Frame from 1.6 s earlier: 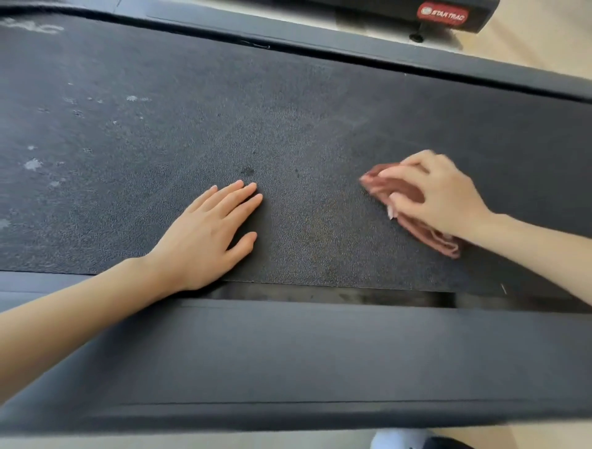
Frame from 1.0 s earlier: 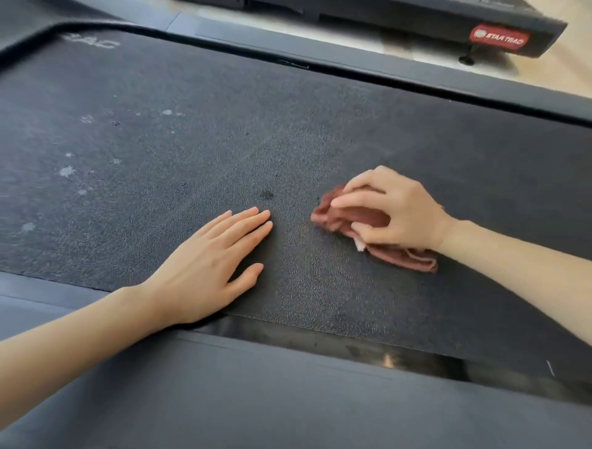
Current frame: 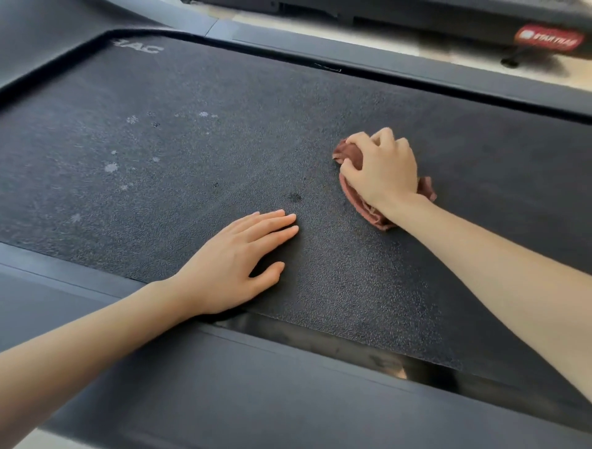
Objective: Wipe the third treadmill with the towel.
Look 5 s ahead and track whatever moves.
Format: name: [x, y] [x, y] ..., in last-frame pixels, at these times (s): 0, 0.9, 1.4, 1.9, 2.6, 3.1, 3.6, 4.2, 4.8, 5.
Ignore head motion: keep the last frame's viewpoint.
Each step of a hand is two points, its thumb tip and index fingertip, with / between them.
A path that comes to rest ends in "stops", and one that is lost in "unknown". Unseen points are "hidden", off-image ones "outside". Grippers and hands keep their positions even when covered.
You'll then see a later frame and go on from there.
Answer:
brown towel: [372, 181] [354, 187] [368, 169] [322, 179] [283, 217] [366, 205] [289, 293] [152, 251] [148, 161] [63, 221]
left hand: [285, 262]/[299, 227] [285, 263]/[299, 228] [285, 262]/[300, 228] [274, 266]/[295, 241] [113, 282]/[142, 244] [122, 264]/[159, 228] [143, 265]/[152, 223] [25, 217]/[23, 180] outside outside
right hand: [345, 157]/[352, 141] [329, 164]/[334, 144] [349, 150]/[348, 135] [294, 158]/[296, 141] [247, 207]/[244, 184] [343, 186]/[350, 161] [284, 299]/[261, 265] [126, 253]/[110, 232] [108, 141]/[118, 121] [30, 234]/[19, 211]

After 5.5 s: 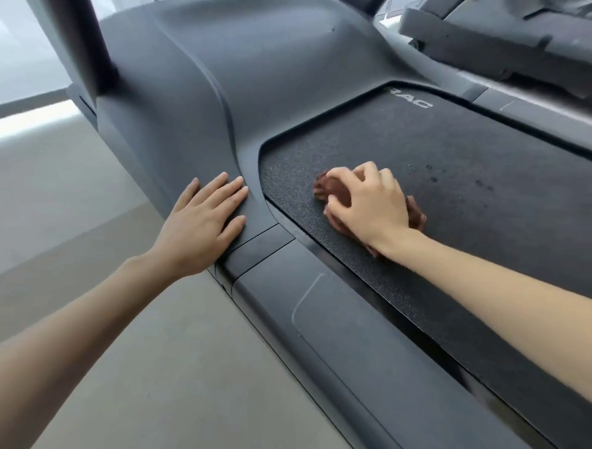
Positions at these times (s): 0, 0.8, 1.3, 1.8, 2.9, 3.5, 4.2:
brown towel: [356, 208] [416, 252] [465, 313] [494, 241] [387, 180] [409, 144] [368, 150]
left hand: [244, 213]/[247, 183] [366, 274]/[359, 224] [366, 274]/[361, 225] [397, 259]/[404, 221] [401, 264]/[410, 225] [339, 242]/[355, 222] [302, 233]/[316, 222]
right hand: [330, 197]/[334, 175] [396, 248]/[384, 226] [440, 312]/[428, 276] [473, 219]/[478, 197] [365, 165]/[366, 145] [400, 125]/[411, 118] [350, 131]/[357, 119]

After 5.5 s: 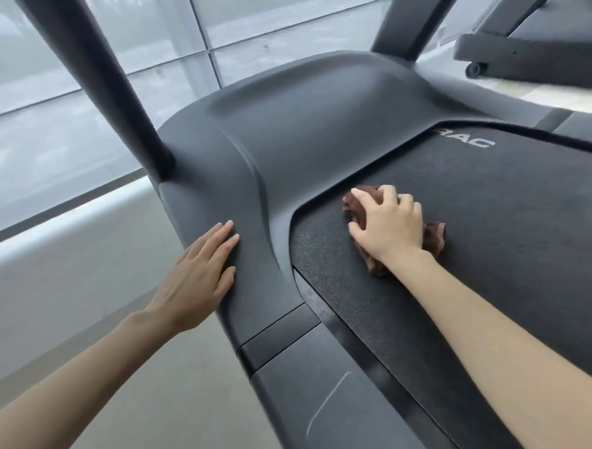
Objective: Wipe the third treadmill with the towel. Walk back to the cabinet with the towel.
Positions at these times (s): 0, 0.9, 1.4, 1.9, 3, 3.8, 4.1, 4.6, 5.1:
brown towel: [381, 230] [296, 179] [312, 138] [372, 118] [317, 227] outside hidden hidden hidden
left hand: [233, 264]/[237, 235] [273, 173]/[271, 136] [282, 145]/[289, 119] [284, 142]/[289, 123] [294, 174]/[295, 160] outside outside unknown
right hand: [353, 219]/[358, 188] [279, 166]/[286, 136] [295, 118]/[299, 97] [365, 98]/[376, 84] [294, 219]/[307, 197] outside unknown

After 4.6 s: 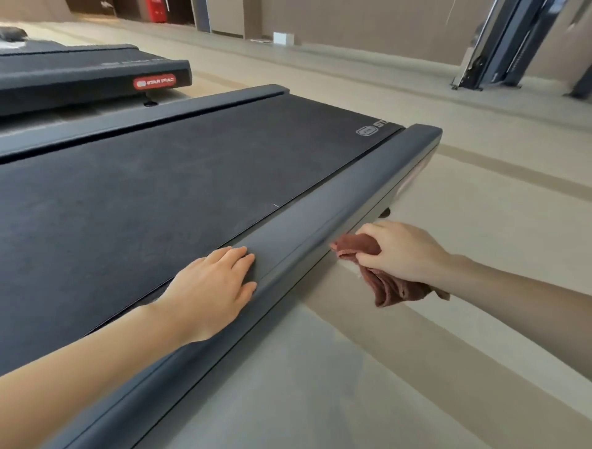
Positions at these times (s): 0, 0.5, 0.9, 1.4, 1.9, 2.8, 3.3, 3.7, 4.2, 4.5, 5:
brown towel: [379, 268] [472, 236] [584, 228] outside outside hidden hidden hidden outside outside outside
left hand: [259, 274]/[260, 242] [402, 244]/[399, 221] [505, 187]/[486, 175] outside/[574, 144] outside unknown
right hand: [352, 254]/[355, 242] [463, 239]/[455, 215] [571, 223]/[566, 202] outside outside unknown

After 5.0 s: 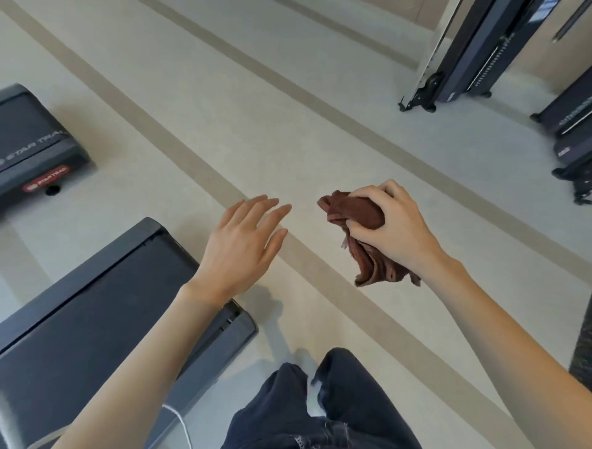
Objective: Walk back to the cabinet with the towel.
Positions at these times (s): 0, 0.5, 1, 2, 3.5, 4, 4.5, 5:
brown towel: [366, 235] [363, 120] [370, 52] outside outside outside outside outside
left hand: [282, 227]/[282, 209] [303, 119]/[295, 114] [320, 49]/[309, 47] outside outside outside outside outside
right hand: [348, 222]/[346, 202] [346, 112]/[342, 96] [354, 46]/[351, 32] outside outside outside outside outside

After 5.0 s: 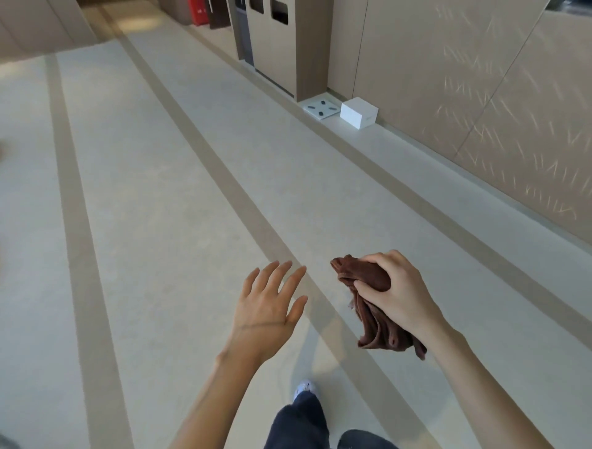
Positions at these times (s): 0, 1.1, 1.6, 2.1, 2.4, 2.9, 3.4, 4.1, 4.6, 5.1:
brown towel: [376, 304] [316, 128] [286, 91] [266, 72] [269, 55] [266, 33] [253, 12] [255, 1] outside outside
left hand: [302, 294]/[299, 270] [277, 118]/[274, 116] [254, 88]/[254, 83] [242, 72]/[243, 68] [243, 57]/[244, 51] [246, 37]/[246, 33] [236, 12]/[237, 9] outside outside outside
right hand: [358, 284]/[356, 266] [306, 122]/[306, 115] [279, 86]/[280, 82] [261, 67]/[263, 64] [264, 51]/[266, 49] [261, 30]/[262, 27] [249, 9]/[251, 7] outside outside outside

